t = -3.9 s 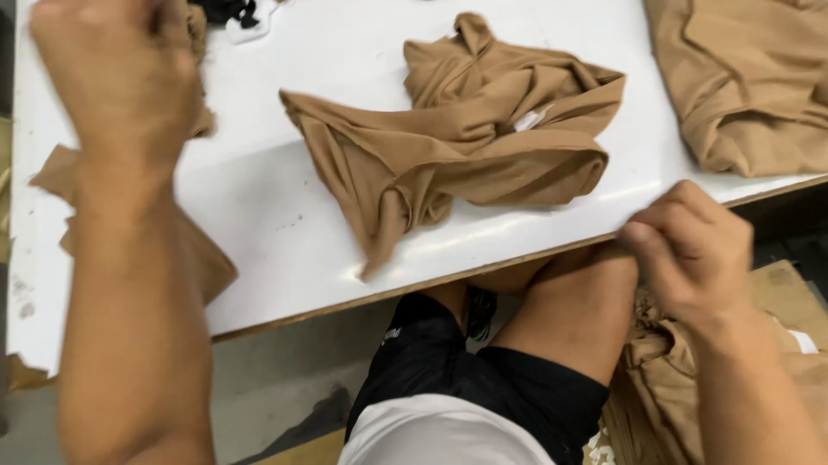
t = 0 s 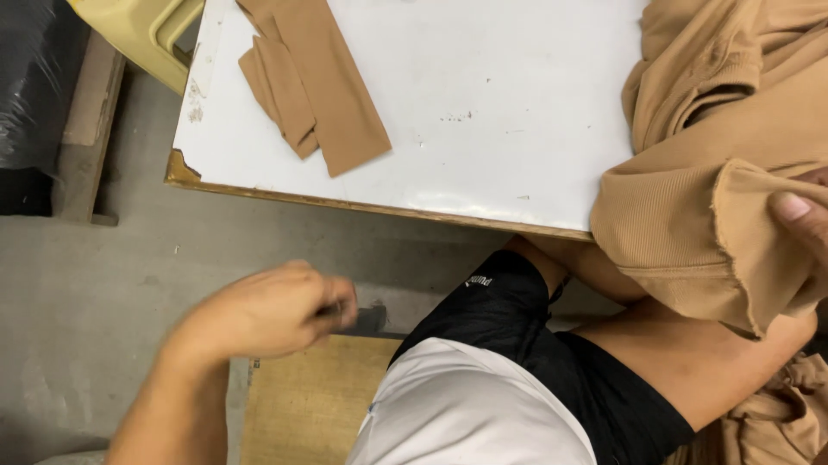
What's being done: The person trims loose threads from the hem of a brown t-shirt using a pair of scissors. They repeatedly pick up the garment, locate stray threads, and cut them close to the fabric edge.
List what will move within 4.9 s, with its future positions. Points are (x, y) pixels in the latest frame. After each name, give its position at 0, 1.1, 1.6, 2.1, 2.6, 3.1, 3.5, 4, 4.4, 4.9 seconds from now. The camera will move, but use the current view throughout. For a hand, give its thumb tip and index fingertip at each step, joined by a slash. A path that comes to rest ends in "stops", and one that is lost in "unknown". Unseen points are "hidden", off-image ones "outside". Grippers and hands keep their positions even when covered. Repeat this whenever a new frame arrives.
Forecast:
brown ribbed t-shirt: hidden (718, 160) (755, 132) (778, 122) (763, 129) (742, 125) (742, 109) stops
blue-handled thread snips: (330, 310) (352, 233) (447, 289) (520, 204) (651, 51) (669, 59) (738, 140) (756, 168) (752, 172) (750, 173)
left hand: (348, 323)/(336, 330) (379, 227)/(373, 237) (489, 301)/(468, 281) (690, 164)/(702, 154) (722, 60)/(715, 55) (718, 46)/(700, 14) (754, 143)/(787, 79) (774, 168)/(787, 112) (784, 170)/(779, 115) (790, 173)/(781, 118)

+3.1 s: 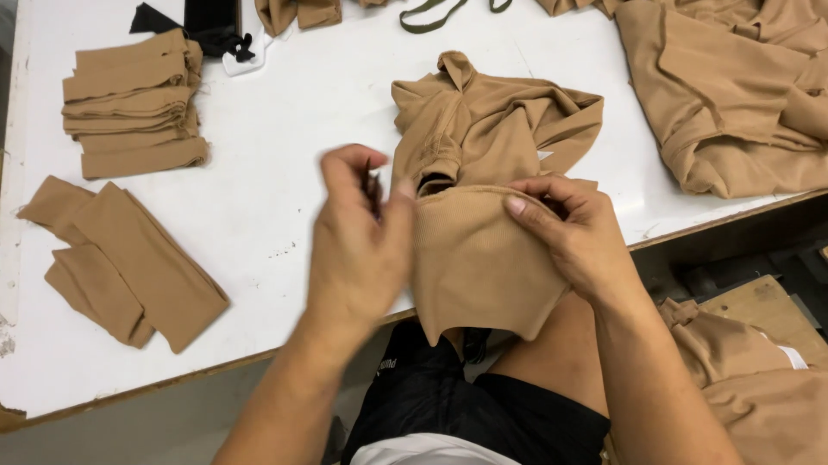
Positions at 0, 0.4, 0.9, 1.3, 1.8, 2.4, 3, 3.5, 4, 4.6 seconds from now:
brown ribbed t-shirt: (489, 187) (488, 173) (486, 172) (484, 171) (485, 171) (486, 171) (486, 167) (485, 167) (487, 165) (482, 176)
blue-handled thread snips: (374, 194) (471, 214) (496, 226) (496, 229) (497, 229) (498, 218) (490, 222) (486, 221) (454, 225) (414, 220)
left hand: (395, 181)/(382, 158) (479, 214)/(478, 165) (505, 223)/(494, 182) (512, 221)/(493, 184) (518, 221)/(496, 184) (518, 216)/(495, 177) (512, 216)/(494, 173) (506, 220)/(494, 180) (479, 219)/(466, 173) (431, 221)/(419, 192)
right hand: (511, 200)/(508, 188) (510, 194)/(505, 190) (515, 195)/(503, 189) (518, 195)/(505, 195) (520, 193)/(506, 194) (519, 196)/(505, 198) (500, 219)/(488, 195) (492, 219)/(489, 218) (467, 214)/(471, 217) (481, 221)/(480, 218)

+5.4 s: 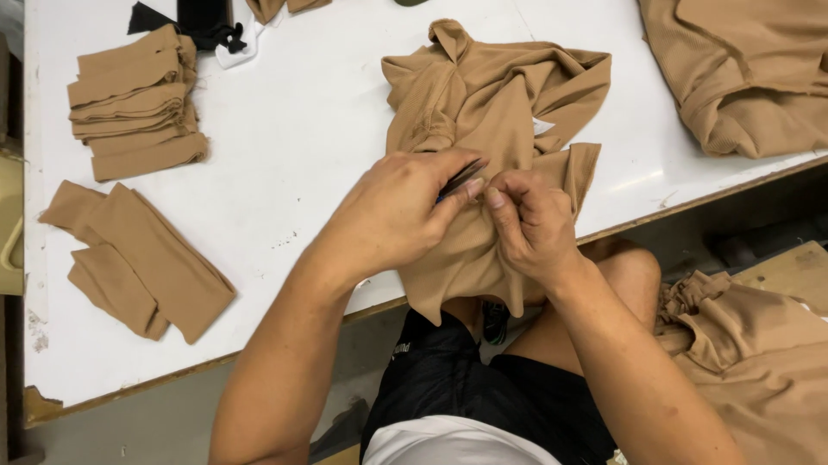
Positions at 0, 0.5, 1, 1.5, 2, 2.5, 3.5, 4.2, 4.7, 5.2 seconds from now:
brown ribbed t-shirt: (489, 142) (485, 137) (491, 162) (477, 165) (468, 164) (494, 164) (479, 161) (495, 153) (504, 153) (489, 149)
blue-handled thread snips: (458, 180) (461, 178) (298, 194) (356, 266) (257, 190) (67, 207) (386, 227) (413, 236) (370, 228) (379, 174)
left hand: (475, 186)/(469, 173) (494, 185)/(480, 204) (333, 150)/(356, 175) (387, 275)/(387, 255) (247, 138)/(274, 132) (63, 133)/(100, 149) (412, 223)/(408, 240) (453, 197)/(462, 214) (380, 182)/(397, 198) (364, 166)/(377, 172)
right hand: (495, 192)/(494, 189) (490, 197)/(493, 184) (505, 213)/(513, 212) (517, 212)/(546, 219) (473, 212)/(498, 234) (549, 166)/(560, 171) unknown

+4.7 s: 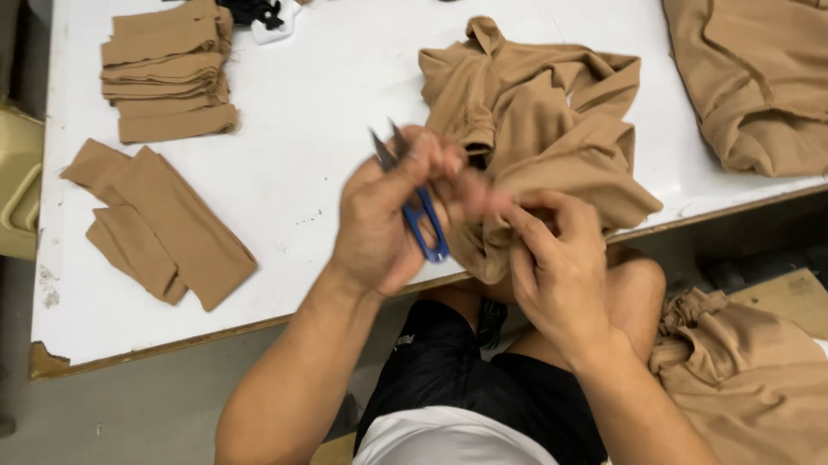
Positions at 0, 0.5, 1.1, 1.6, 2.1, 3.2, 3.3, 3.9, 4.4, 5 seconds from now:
brown ribbed t-shirt: (533, 142) (521, 135) (530, 134) (499, 133) (513, 134) (513, 151) (511, 130) (503, 141) (509, 150) (525, 147)
blue-handled thread snips: (411, 194) (419, 147) (434, 129) (306, 81) (344, 100) (436, 174) (440, 174) (338, 93) (364, 95) (237, 53)
left hand: (427, 150)/(440, 167) (404, 139)/(419, 144) (405, 102)/(452, 66) (317, 55)/(338, 61) (380, 39)/(406, 68) (408, 170)/(431, 157) (420, 173)/(443, 153) (360, 69)/(368, 76) (399, 36)/(414, 64) outside/(283, 11)
right hand: (529, 231)/(508, 209) (560, 199)/(547, 180) (563, 115)/(555, 86) (525, 141)/(547, 140) (524, 148)/(531, 152) (551, 181)/(564, 114) (482, 196)/(500, 132) (518, 156)/(527, 167) (549, 179)/(560, 201) (604, 193)/(635, 204)

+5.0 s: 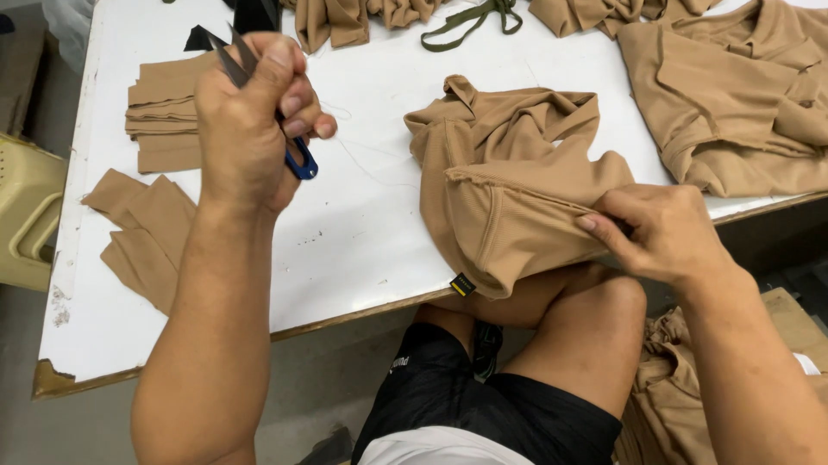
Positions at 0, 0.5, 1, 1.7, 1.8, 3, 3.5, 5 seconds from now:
brown ribbed t-shirt: (511, 183) (511, 182) (517, 179) (530, 177) (528, 181) (514, 194) (504, 197) (492, 191)
blue-handled thread snips: (268, 106) (279, 141) (362, 213) (230, 115) (252, 139) (310, 377) (290, 339) hidden
left hand: (299, 49)/(308, 74) (307, 149)/(312, 174) (366, 172)/(386, 187) (301, 116)/(296, 128) (302, 129)/(310, 142) (315, 380)/(324, 383) (322, 336)/(316, 355) (428, 133)/(423, 105)
right hand: (583, 223)/(611, 233) (488, 223)/(502, 217) (488, 228)/(492, 221) (613, 208)/(607, 209) (580, 198)/(578, 200) (586, 152)/(575, 133) (562, 157)/(558, 131) (579, 174)/(591, 171)

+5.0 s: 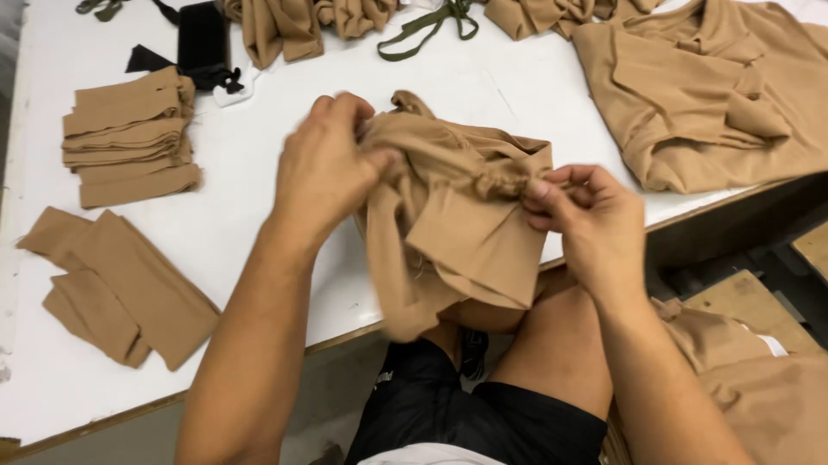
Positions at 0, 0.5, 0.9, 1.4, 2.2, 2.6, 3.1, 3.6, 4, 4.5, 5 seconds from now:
brown ribbed t-shirt: (453, 207) (443, 209) (449, 204) (439, 211) (436, 190) (432, 195) (432, 196) (430, 196) (431, 196) (433, 194) (433, 189)
blue-handled thread snips: hidden (429, 206) (388, 190) (321, 163) (475, 223) (470, 217) (472, 216) (472, 216) (472, 215) (472, 213) (469, 208)
left hand: (381, 152)/(374, 122) (447, 212)/(441, 191) (352, 176)/(366, 164) (347, 169)/(339, 129) (495, 226)/(490, 185) (482, 226)/(469, 185) (484, 231)/(467, 187) (481, 229)/(467, 187) (481, 227)/(467, 186) (482, 223)/(466, 183) (482, 215)/(465, 175)
right hand: (539, 184)/(552, 179) (530, 195)/(539, 190) (588, 175)/(609, 187) (538, 169)/(521, 141) (496, 211)/(492, 205) (490, 197)/(487, 208) (494, 198)/(482, 195) (498, 204)/(487, 200) (500, 205)/(485, 198) (498, 203)/(487, 198) (483, 216)/(473, 205)

